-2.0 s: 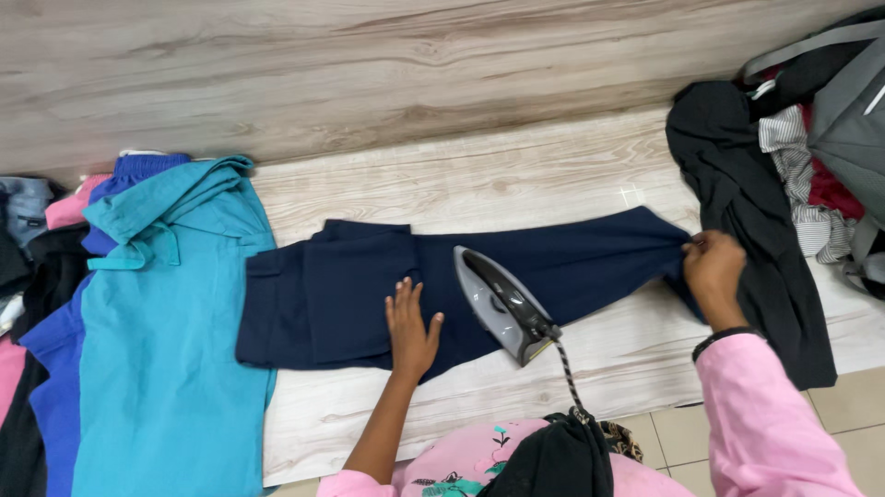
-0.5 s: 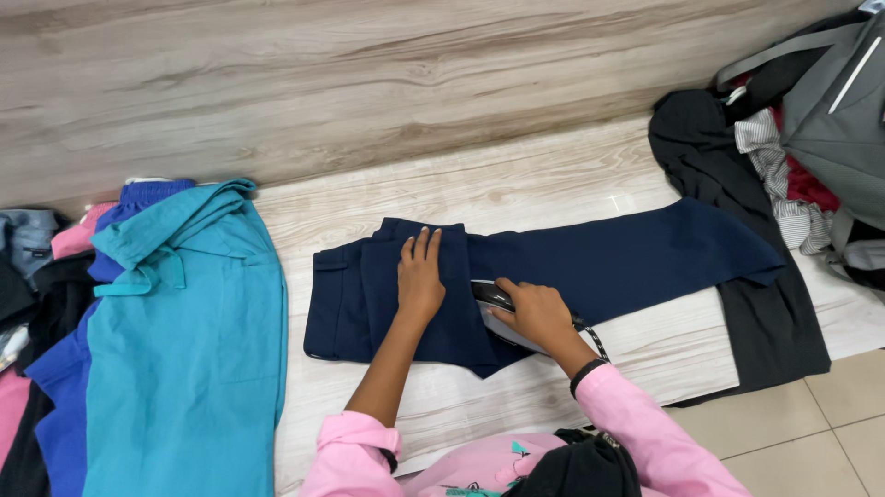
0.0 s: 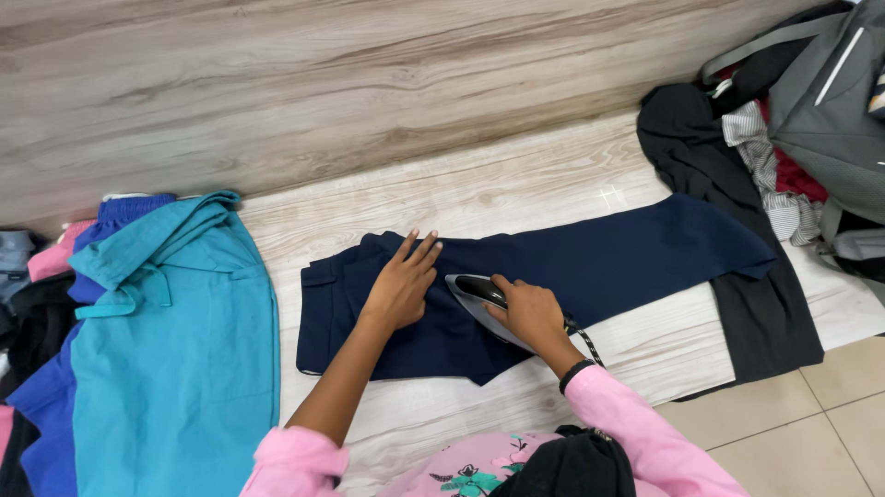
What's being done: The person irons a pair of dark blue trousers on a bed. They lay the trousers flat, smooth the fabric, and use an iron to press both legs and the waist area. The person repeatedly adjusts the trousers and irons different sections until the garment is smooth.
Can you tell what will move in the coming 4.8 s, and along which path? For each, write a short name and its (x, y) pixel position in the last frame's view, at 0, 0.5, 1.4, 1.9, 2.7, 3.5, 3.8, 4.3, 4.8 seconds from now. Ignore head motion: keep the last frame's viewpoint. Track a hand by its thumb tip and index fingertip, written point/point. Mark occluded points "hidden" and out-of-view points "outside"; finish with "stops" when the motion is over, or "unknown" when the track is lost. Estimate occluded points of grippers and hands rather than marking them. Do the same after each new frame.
dark blue trousers: (509, 268) (494, 296) (482, 292) (481, 288) (475, 296) stops
gray and black iron: (498, 309) (496, 302) (470, 331) (423, 337) (393, 338) (359, 325) (372, 339) (356, 310) (390, 278)
left hand: (417, 292)/(419, 277) (419, 480)/(396, 462) (351, 359)/(322, 363) (323, 358)/(313, 349) (318, 366)/(304, 349) (317, 368)/(305, 359) (317, 369)/(306, 361) (334, 351)/(315, 324) (340, 349)/(313, 318)
right hand: (486, 304)/(495, 278) (482, 295)/(493, 266) (452, 346)/(459, 315) (407, 350)/(412, 323) (377, 351)/(380, 320) (337, 331)/(343, 302) (359, 353)/(354, 322) (334, 309)/(345, 282) (373, 267)/(390, 244)

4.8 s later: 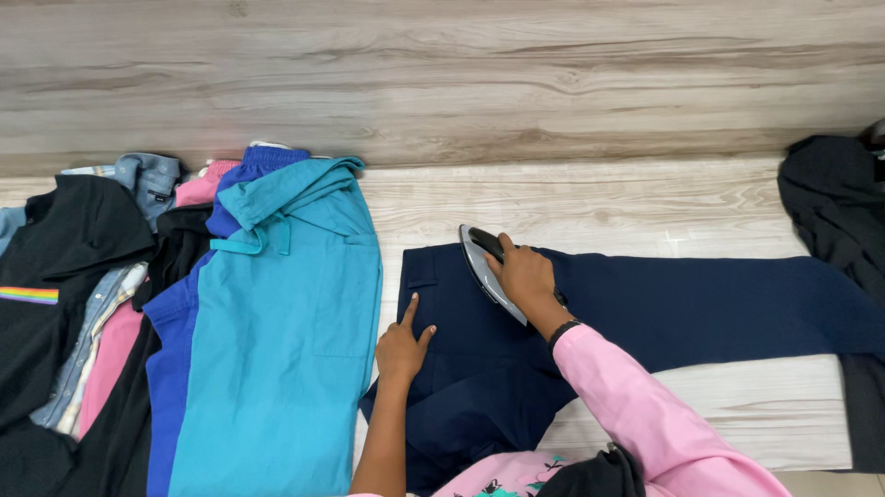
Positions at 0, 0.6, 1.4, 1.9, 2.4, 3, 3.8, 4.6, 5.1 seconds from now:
dark blue trousers: (589, 306) (589, 306) (584, 319) (550, 314) stops
gray and black iron: (495, 271) (508, 337) (651, 363) (601, 354) (576, 336) (608, 316) (661, 310) (716, 313) (656, 324)
left hand: (435, 328)/(414, 293) (422, 328)/(402, 295) (421, 319)/(399, 326) (390, 327)/(373, 334) (474, 327)/(457, 282) (459, 347)/(419, 282) (459, 340)/(418, 279) (544, 356)/(511, 283) (592, 358)/(548, 286)
right hand: (486, 256)/(504, 238) (498, 339)/(503, 308) (636, 372)/(636, 339) (593, 361)/(595, 330) (567, 331)/(577, 303) (600, 293)/(615, 272) (656, 281)/(673, 269) (719, 282)/(736, 269) (655, 305)/(664, 279)

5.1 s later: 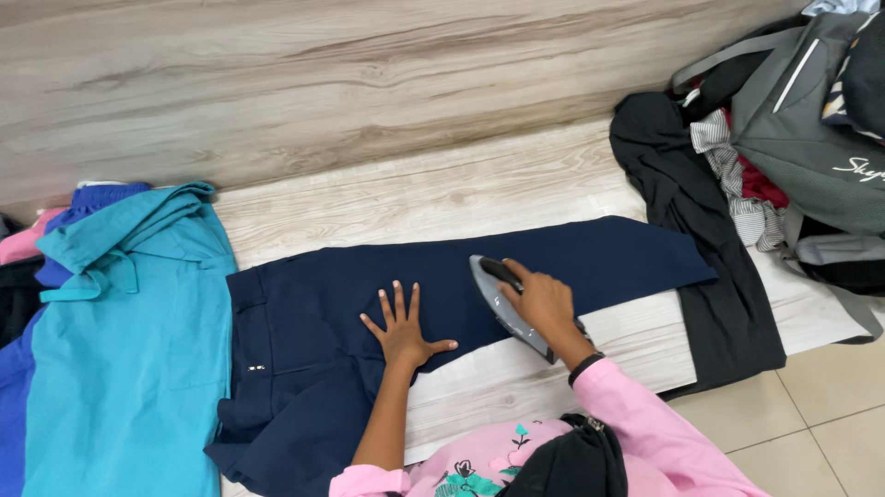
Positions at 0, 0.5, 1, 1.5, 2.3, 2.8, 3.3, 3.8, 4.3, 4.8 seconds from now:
gray and black iron: (513, 304) (573, 288) (572, 271) (580, 274) (580, 274) (643, 253) (652, 252) (686, 283) (690, 322) (693, 337)
left hand: (461, 348)/(414, 286) (460, 346)/(411, 286) (458, 346)/(411, 286) (458, 347)/(411, 286) (459, 344)/(411, 285) (456, 345)/(409, 286) (455, 343)/(409, 283) (453, 340)/(408, 281) (405, 321)/(377, 291) (255, 464)/outside
right hand: (499, 287)/(507, 260) (565, 261)/(578, 244) (563, 245)/(573, 226) (641, 251)/(634, 212) (586, 255)/(602, 234) (654, 246)/(667, 208) (652, 234)/(682, 221) (682, 320)/(706, 295) (661, 351)/(685, 339) (569, 362)/(577, 350)

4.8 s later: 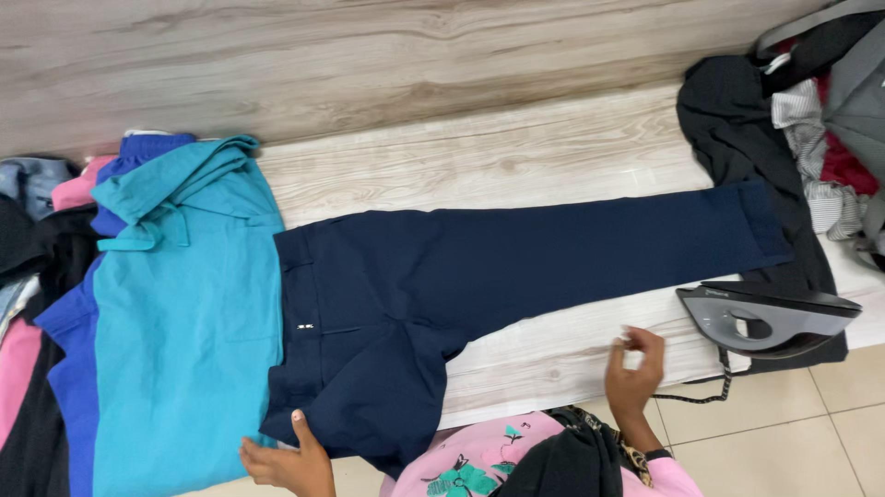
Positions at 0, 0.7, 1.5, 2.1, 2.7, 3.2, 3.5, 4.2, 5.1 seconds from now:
dark blue trousers: (467, 273) (466, 279) (470, 273) (478, 272) (484, 260) (470, 270) (475, 271) (499, 255) (460, 271)
left hand: (298, 413)/(241, 442) (283, 356)/(285, 355) (333, 298)/(298, 285) (349, 274)/(326, 273) (341, 271)/(323, 287) (268, 276)/(230, 268) (409, 334)/(398, 342) (396, 318)/(400, 325) (274, 280)/(266, 276)
right hand: (616, 340)/(627, 329) (423, 402)/(417, 398) (379, 338)/(382, 280) (502, 245)/(500, 243) (451, 278)/(443, 252) (656, 226)/(634, 216) (658, 247)/(649, 253) (699, 219)/(767, 206) (527, 321)/(530, 318)

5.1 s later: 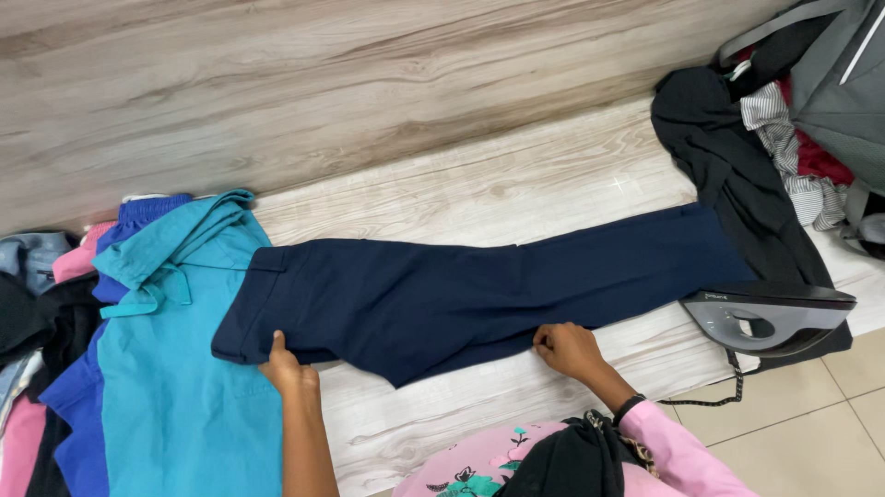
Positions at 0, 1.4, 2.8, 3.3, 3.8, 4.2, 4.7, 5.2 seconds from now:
dark blue trousers: (463, 301) (508, 284) (473, 298) stops
gray and black iron: (765, 319) (765, 319) (765, 319) (648, 276) (352, 342) (356, 276) (329, 290) (401, 285)
left hand: (281, 328)/(272, 325) (473, 366)/(476, 355) (420, 351)/(401, 326) (360, 355)/(329, 349) (308, 360)/(296, 367) (305, 365)/(300, 373) (299, 365)/(295, 373) (297, 366)/(296, 374)
right hand: (535, 344)/(537, 341) (553, 309)/(550, 291) (693, 362)/(740, 372) (660, 313)/(677, 293) (353, 350)/(373, 319) (353, 270)/(385, 255) (331, 295)/(356, 272) (400, 279)/(427, 261)

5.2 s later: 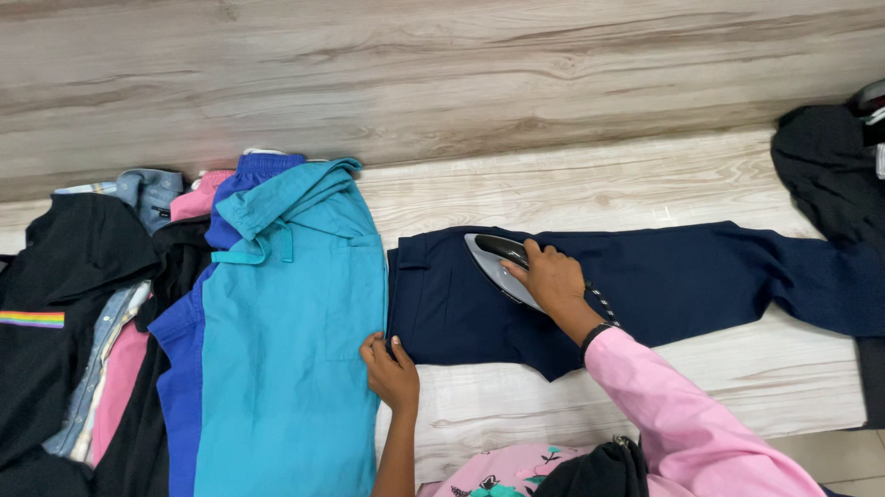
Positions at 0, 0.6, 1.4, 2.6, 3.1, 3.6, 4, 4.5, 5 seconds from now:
dark blue trousers: (592, 293) (592, 293) (592, 293) (592, 293) (592, 293) (592, 293) (592, 293) (563, 295) (537, 296)
gray and black iron: (512, 271) (452, 322) (577, 334) (590, 304) (691, 294) (587, 308) (710, 293) (693, 285) (831, 300)
left hand: (393, 335)/(389, 343) (387, 335)/(380, 337) (381, 314)/(372, 323) (487, 283)/(478, 254) (444, 294)/(437, 267) (505, 310)/(491, 279) (499, 308)/(487, 278) (556, 294)/(541, 264) (571, 295)/(549, 268)
right hand: (503, 265)/(531, 251) (443, 328)/(461, 301) (566, 325)/(595, 320) (576, 302)/(592, 276) (690, 279)/(712, 265) (569, 309)/(582, 279) (701, 274)/(727, 263) (666, 275)/(685, 249) (825, 280)/(851, 272)

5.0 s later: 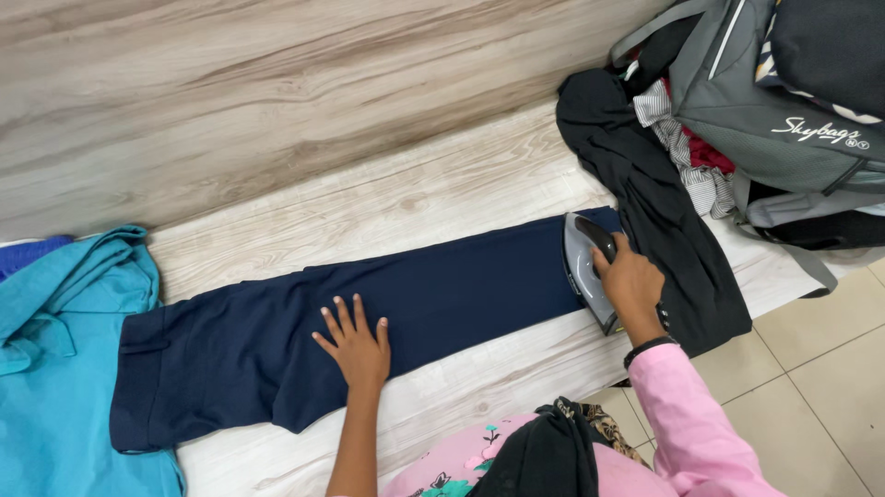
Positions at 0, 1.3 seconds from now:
gray and black iron: (593, 269) (667, 294)
left hand: (383, 318)/(356, 296) (311, 418)/(261, 442)
right hand: (596, 248)/(618, 235) (643, 326)/(668, 312)

